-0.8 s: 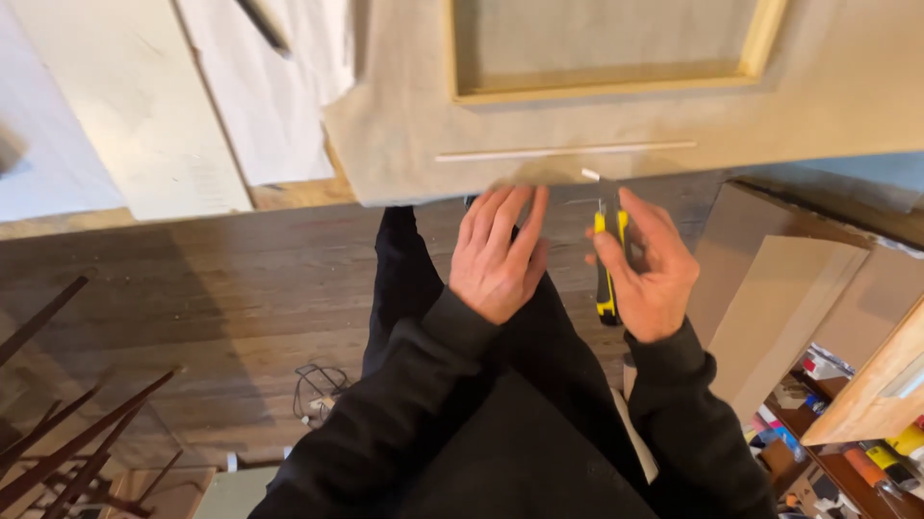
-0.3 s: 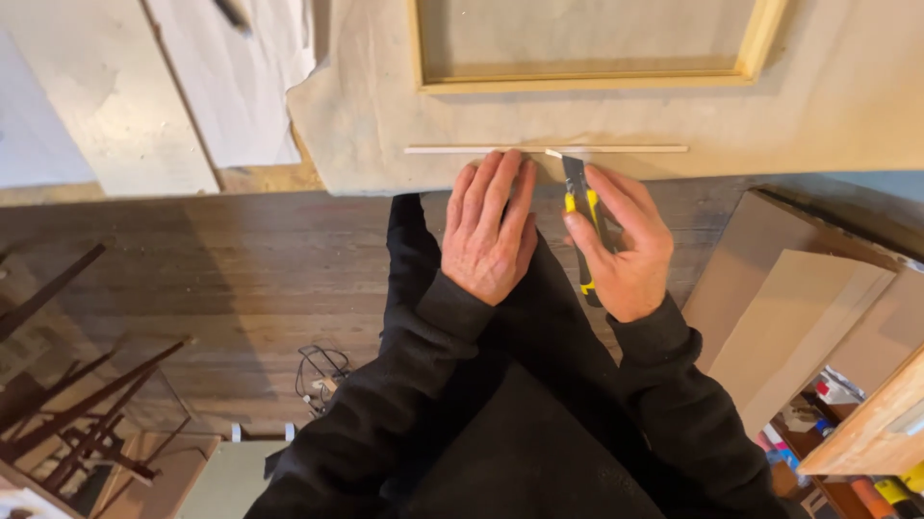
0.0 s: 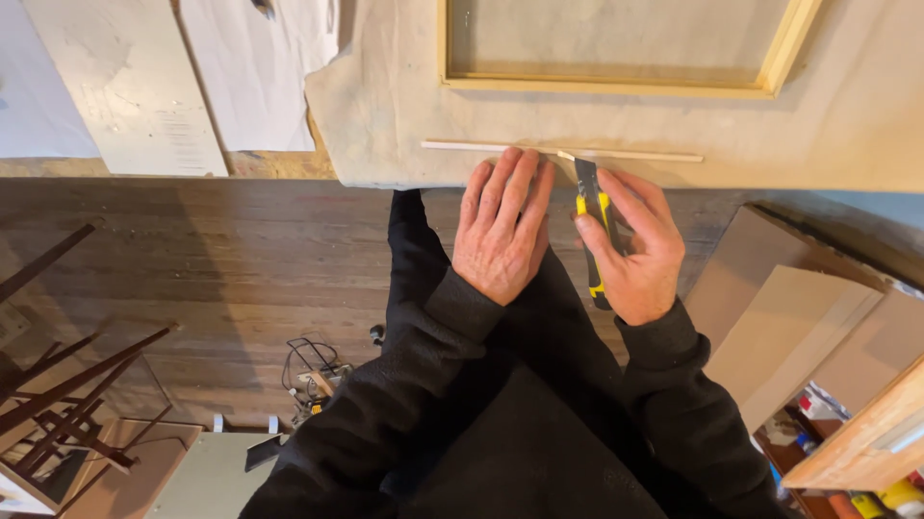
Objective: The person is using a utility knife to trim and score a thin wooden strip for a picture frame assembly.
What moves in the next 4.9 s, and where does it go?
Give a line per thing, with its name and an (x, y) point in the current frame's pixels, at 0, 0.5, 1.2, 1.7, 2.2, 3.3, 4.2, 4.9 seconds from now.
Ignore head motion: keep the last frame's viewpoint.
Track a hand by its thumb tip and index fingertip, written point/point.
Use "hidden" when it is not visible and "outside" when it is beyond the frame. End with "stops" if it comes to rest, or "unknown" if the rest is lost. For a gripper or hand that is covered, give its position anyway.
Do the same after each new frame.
yellow and black utility knife: (595, 234) (597, 234) (598, 233) (600, 232) (606, 234) (901, 103) stops
small piece of sandpaper: hidden hidden hidden hidden hidden (806, 181) (682, 165) (636, 169)
left hand: (543, 204)/(553, 160) (546, 205)/(558, 159) (550, 206)/(563, 157) (551, 205)/(566, 156) (549, 193)/(570, 151) (541, 214)/(557, 166) stops
right hand: (579, 216)/(602, 167) (584, 215)/(605, 168) (584, 216)/(605, 166) (584, 215)/(605, 165) (587, 213)/(607, 164) (763, 148)/(769, 137) (658, 157)/(659, 154) (607, 163)/(612, 159)

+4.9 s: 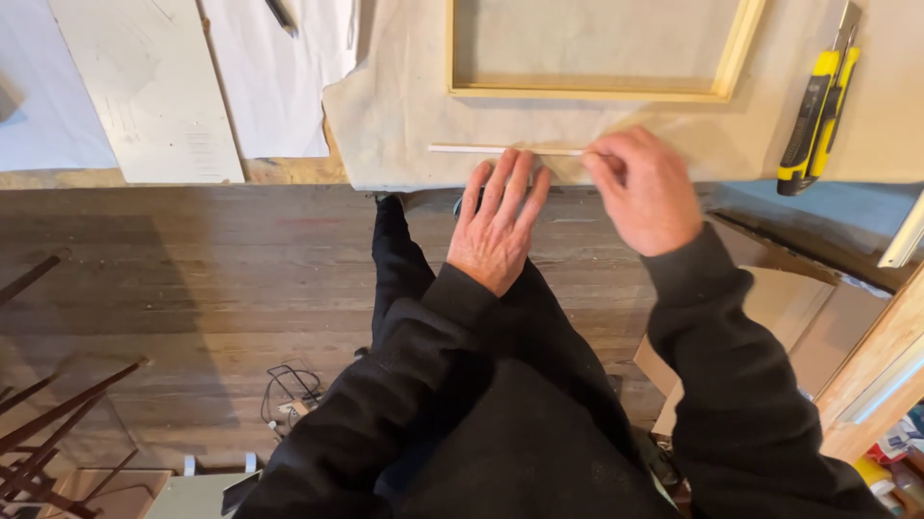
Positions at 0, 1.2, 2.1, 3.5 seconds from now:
small piece of sandpaper: (612, 164) (589, 148) (588, 152) hidden
left hand: (521, 203)/(549, 166) (513, 188)/(547, 157) (513, 182)/(544, 153) (546, 215)/(564, 171)
right hand: (587, 160)/(591, 157) (565, 141)/(572, 140) (564, 151)/(576, 147) (489, 134)/(490, 126)

